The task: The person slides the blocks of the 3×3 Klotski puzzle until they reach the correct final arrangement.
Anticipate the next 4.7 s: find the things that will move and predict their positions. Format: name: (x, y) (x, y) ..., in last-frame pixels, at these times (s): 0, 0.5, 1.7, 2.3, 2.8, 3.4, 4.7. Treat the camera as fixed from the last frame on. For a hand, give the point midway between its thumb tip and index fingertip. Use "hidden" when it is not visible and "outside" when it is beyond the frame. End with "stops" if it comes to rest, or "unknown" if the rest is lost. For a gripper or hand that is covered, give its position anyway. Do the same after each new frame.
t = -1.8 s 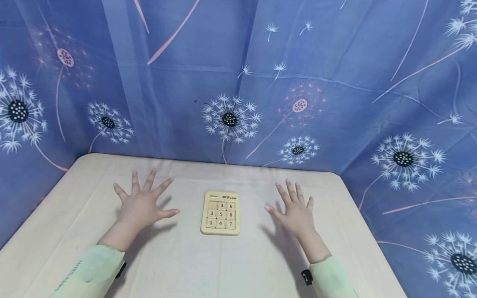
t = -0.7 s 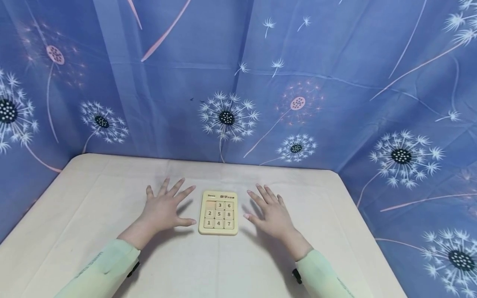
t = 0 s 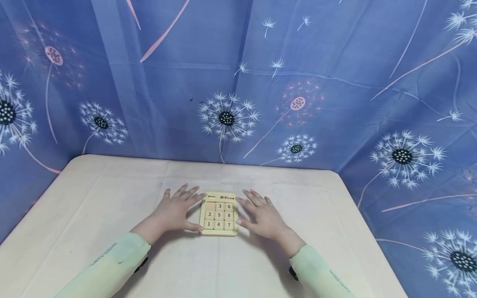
number 3 tile: (220, 206) (220, 206) hidden (220, 206) (216, 206) hidden (210, 206)

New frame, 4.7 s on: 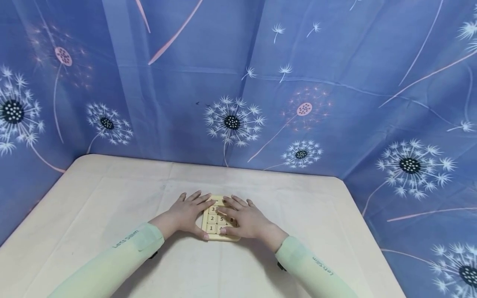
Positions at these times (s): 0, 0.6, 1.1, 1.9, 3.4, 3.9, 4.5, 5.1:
right hand: (221, 219) (232, 220) (238, 220) unknown

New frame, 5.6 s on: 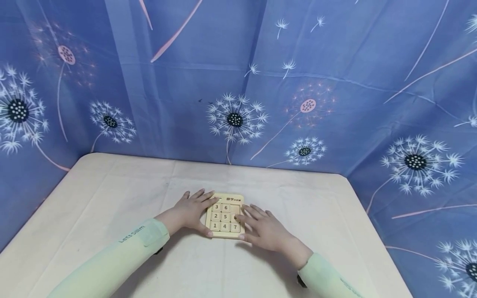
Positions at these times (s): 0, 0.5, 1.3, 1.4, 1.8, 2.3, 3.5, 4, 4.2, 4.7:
number 8 tile: (235, 218) (235, 218) (235, 217) (234, 216) (235, 214) (235, 211) stops

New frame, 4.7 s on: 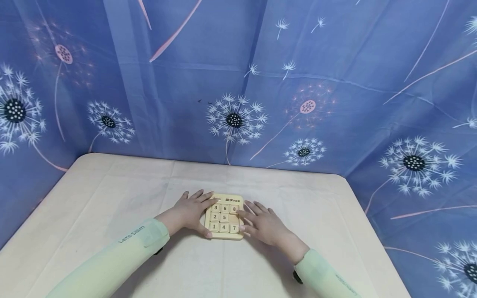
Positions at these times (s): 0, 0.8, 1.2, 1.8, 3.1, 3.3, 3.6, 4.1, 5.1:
number 7 tile: (234, 228) (234, 228) (234, 228) (234, 227) (234, 218) stops
right hand: (241, 219) (240, 238) (241, 242) (239, 241) (239, 232) (239, 232) (239, 232) (238, 231) (230, 239)

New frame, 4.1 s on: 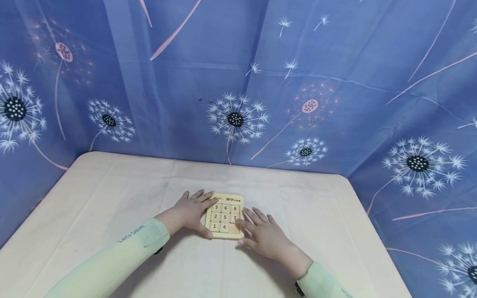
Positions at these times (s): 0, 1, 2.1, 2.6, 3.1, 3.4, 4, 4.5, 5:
number 4 tile: (224, 227) (225, 227) (232, 227) (234, 227) (234, 227) (234, 228) (234, 228) hidden hidden
right hand: (239, 231) (231, 239) (239, 240) (242, 239) (241, 239) (241, 240) (239, 238) (227, 239) (222, 239)

